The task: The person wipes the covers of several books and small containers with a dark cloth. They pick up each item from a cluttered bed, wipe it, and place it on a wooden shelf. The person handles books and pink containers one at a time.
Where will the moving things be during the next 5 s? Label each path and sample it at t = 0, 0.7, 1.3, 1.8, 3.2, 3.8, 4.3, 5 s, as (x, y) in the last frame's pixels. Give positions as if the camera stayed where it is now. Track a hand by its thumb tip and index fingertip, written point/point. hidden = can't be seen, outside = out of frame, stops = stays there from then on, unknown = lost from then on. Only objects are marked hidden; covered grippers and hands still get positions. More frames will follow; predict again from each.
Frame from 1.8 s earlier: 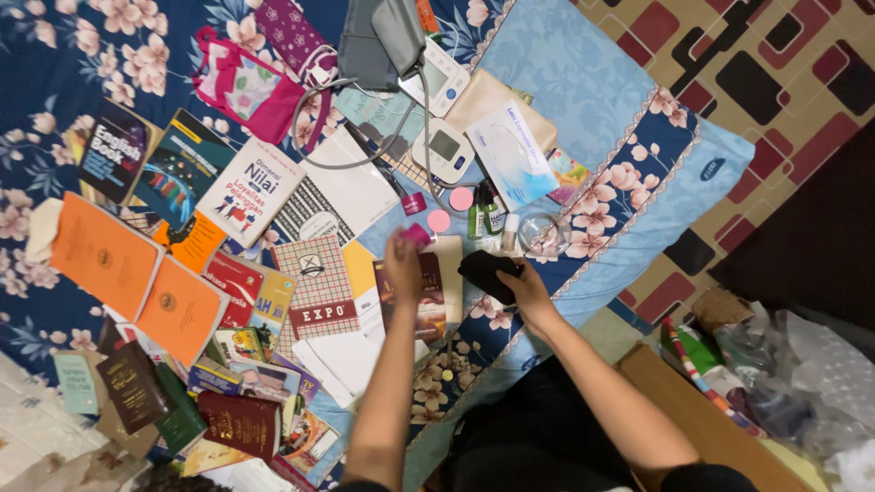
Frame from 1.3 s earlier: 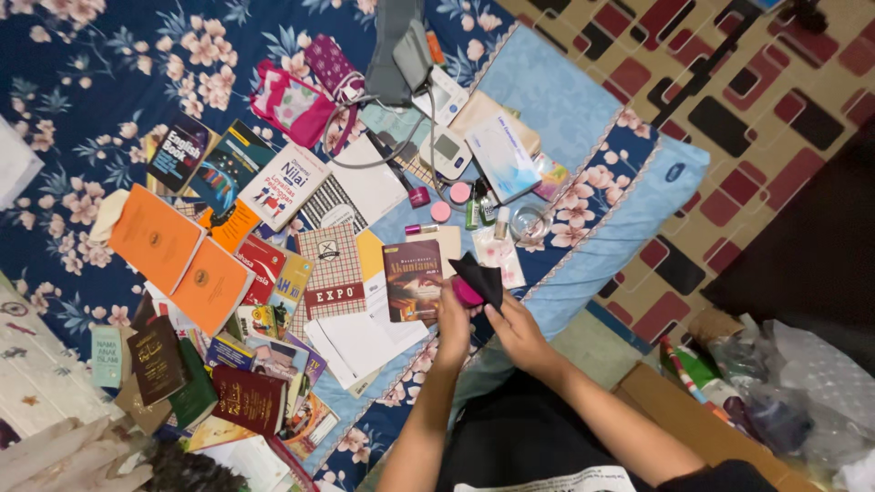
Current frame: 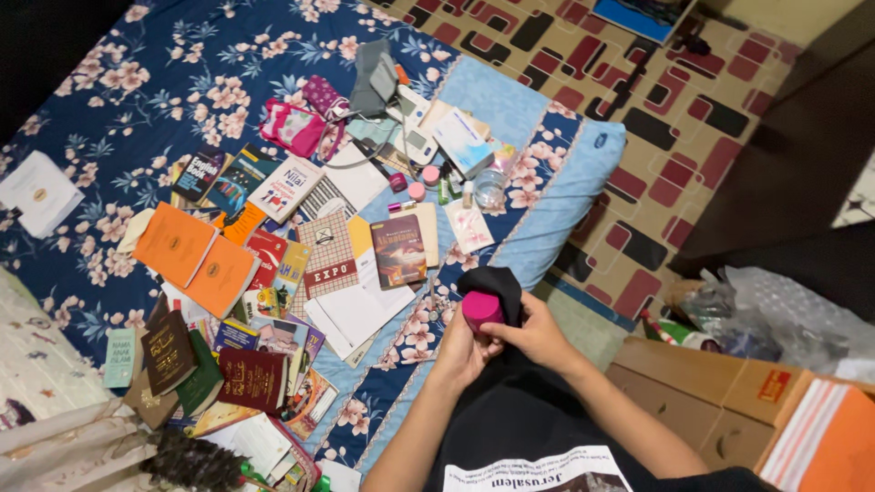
black cloth: (498, 287) (592, 290) (754, 318) (785, 326) outside outside outside outside
magenta round jar: (481, 310) (578, 319) (698, 301) (738, 326) (823, 367) outside outside outside
left hand: (467, 298)/(491, 309) (570, 298)/(582, 293) (689, 284)/(724, 315) (735, 323)/(746, 346) (820, 383)/(873, 382) (844, 490)/outside outside outside
right hand: (487, 328)/(487, 299) (619, 309)/(599, 277) (797, 333)/(768, 301) (787, 352)/(764, 334) (820, 388)/(848, 393) (824, 491)/outside outside outside

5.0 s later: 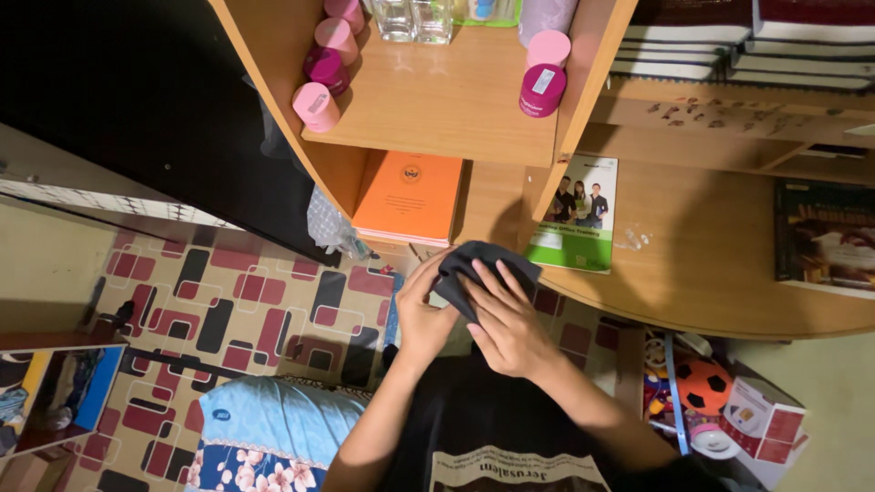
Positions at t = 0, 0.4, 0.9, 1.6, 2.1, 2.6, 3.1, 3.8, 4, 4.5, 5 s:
black cloth: (481, 273) (464, 272) (498, 301) (509, 283) (514, 296) (523, 282) (521, 240) (533, 170) (531, 167) (538, 179) (538, 184)
magenta round jar: (452, 282) (448, 293) (472, 278) (487, 293) (473, 282) (487, 264) (491, 210) (516, 128) (520, 122) (527, 121) (536, 124)
left hand: (468, 287)/(454, 252) (469, 300)/(455, 268) (491, 294)/(459, 248) (494, 314)/(474, 276) (485, 300)/(462, 264) (489, 289)/(474, 246) (484, 241)/(480, 189) (513, 156)/(516, 106) (516, 149)/(522, 101) (532, 151)/(523, 105) (525, 143)/(530, 96)
right hand: (473, 322)/(462, 290) (480, 317)/(467, 285) (517, 282)/(485, 272) (499, 309)/(495, 282) (543, 289)/(521, 296) (499, 285)/(508, 255) (486, 235)/(512, 204) (508, 149)/(545, 127) (511, 145)/(547, 123) (529, 157)/(555, 135) (526, 155)/(556, 134)

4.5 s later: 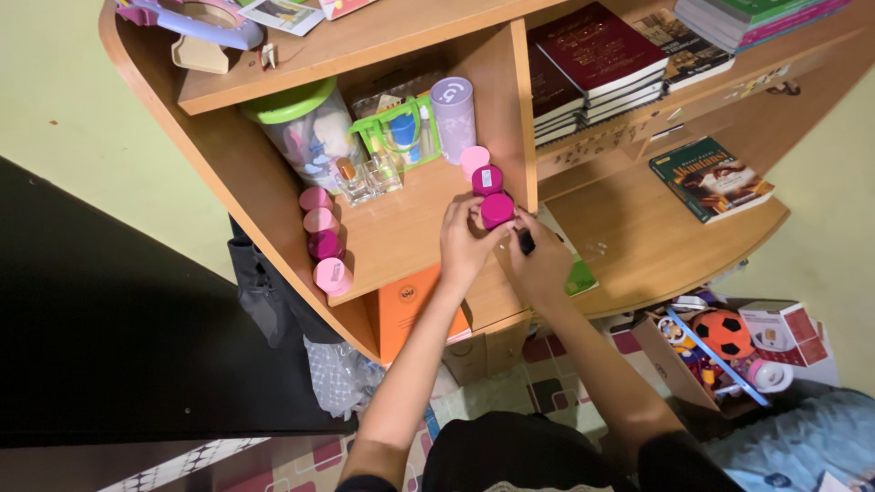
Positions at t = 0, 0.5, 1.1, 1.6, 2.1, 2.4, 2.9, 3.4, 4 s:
black cloth: (526, 242) (526, 246) (520, 242) (522, 247) (503, 329) (471, 366) (425, 385) (432, 383) (474, 414)
left hand: (508, 227)/(483, 202) (498, 225)/(484, 194) (493, 224)/(472, 186) (486, 219)/(469, 186) (487, 325)/(488, 308) (447, 359)/(465, 361) (410, 388)/(414, 384) (427, 387)/(413, 379) (471, 431)/(473, 430)
right hand: (510, 232)/(520, 208) (506, 232)/(517, 207) (501, 228)/(516, 201) (501, 231)/(519, 205) (493, 307)/(497, 282) (463, 359)/(451, 325) (430, 375)/(415, 353) (438, 363)/(442, 372) (476, 410)/(456, 413)

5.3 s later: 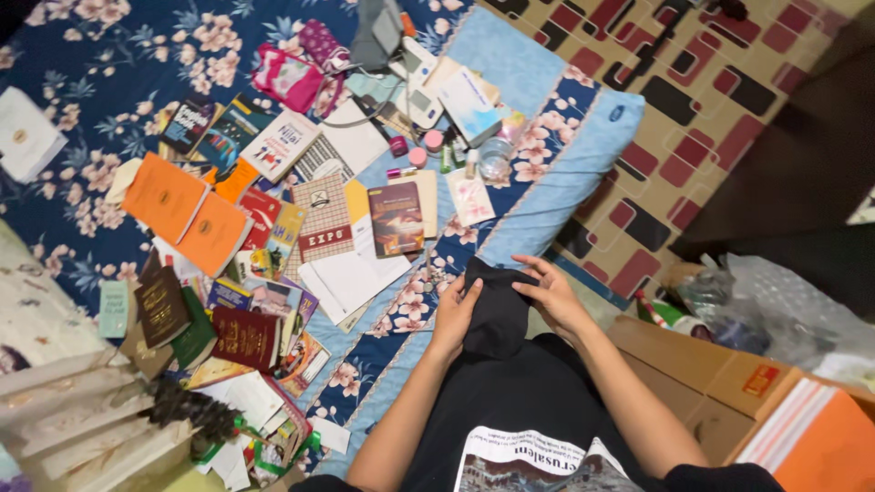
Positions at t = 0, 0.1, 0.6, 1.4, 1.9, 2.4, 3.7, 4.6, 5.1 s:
black cloth: (496, 309) (485, 306) (461, 283) (417, 208) (412, 192) (407, 201) (405, 237) (390, 292) (403, 297)
light pink round jar: (417, 157) (417, 157) (417, 157) (417, 157) (417, 157) (419, 161) (430, 252) (413, 292) (412, 293)
left hand: (479, 284)/(485, 277) (468, 280)/(475, 278) (446, 264)/(453, 264) (418, 208)/(424, 216) (404, 193)/(417, 202) (402, 205)/(413, 210) (424, 262)/(423, 250) (402, 296)/(392, 280) (396, 295)/(388, 286)
right hand: (516, 288)/(513, 260) (505, 287)/(502, 258) (470, 279)/(462, 279) (456, 176)/(454, 172) (432, 172)/(421, 150) (424, 172)/(419, 151) (422, 264)/(411, 238) (406, 277)/(405, 281) (406, 279)/(405, 283)

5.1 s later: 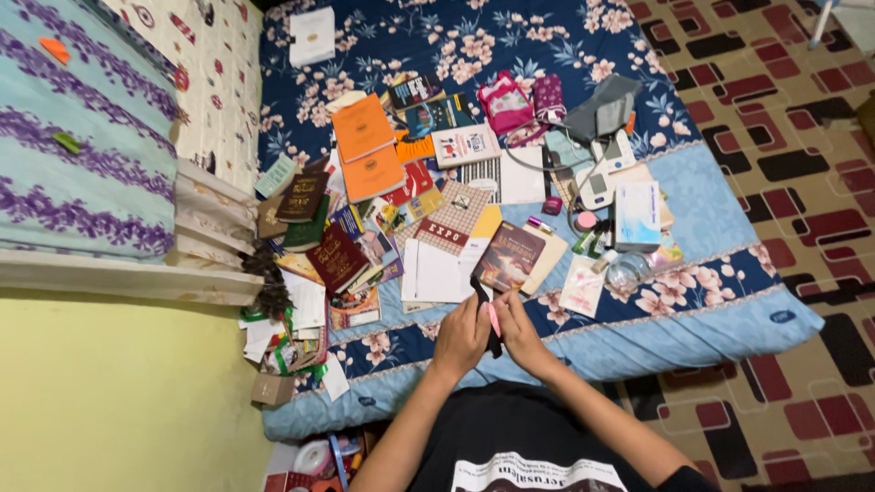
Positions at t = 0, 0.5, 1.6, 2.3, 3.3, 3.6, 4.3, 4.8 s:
black cloth: (488, 314) (482, 297) (465, 294) (469, 290) (450, 299) (468, 304) (483, 318) (526, 314)
light pink round jar: (495, 317) (503, 322) (486, 313) (488, 307) (483, 294) (497, 298) (501, 331) (541, 337)
left hand: (486, 308)/(482, 297) (492, 320)/(499, 315) (467, 312)/(483, 317) (467, 305)/(473, 274) (466, 309)/(459, 321) (483, 312)/(477, 319) (491, 325)/(489, 307) (528, 316)/(522, 326)
right hand: (499, 303)/(494, 306) (513, 303)/(504, 311) (482, 333)/(490, 293) (484, 316)/(482, 290) (483, 313)/(482, 280) (495, 316)/(495, 284) (496, 351)/(506, 313) (535, 357)/(552, 325)

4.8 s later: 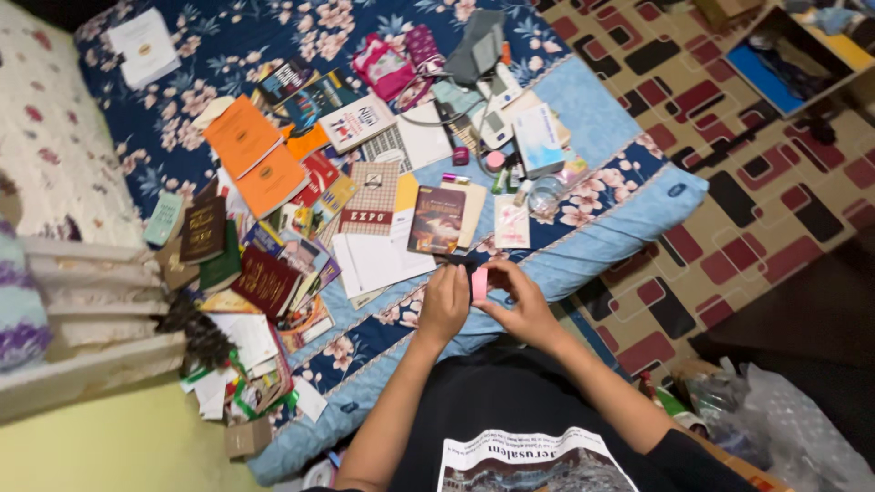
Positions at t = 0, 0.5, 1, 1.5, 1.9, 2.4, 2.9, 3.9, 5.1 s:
black cloth: (458, 268) (491, 256) (569, 244) (698, 246) (666, 264) (514, 268) (469, 269) (551, 306) hidden
light pink round jar: (480, 284) (510, 279) (585, 265) (682, 262) (690, 268) (591, 271) (551, 271) (703, 391) outside
left hand: (463, 269)/(462, 280) (487, 271)/(488, 267) (559, 254)/(554, 261) (675, 266)/(672, 261) (643, 271)/(644, 261) (508, 271)/(506, 264) (473, 274)/(464, 258) (659, 397)/(703, 372) outside
right hand: (482, 304)/(486, 269) (509, 303)/(514, 265) (583, 283)/(589, 252) (677, 280)/(691, 257) (682, 285)/(708, 262) (589, 286)/(604, 264) (546, 282)/(562, 264) (681, 393)/(723, 397) outside

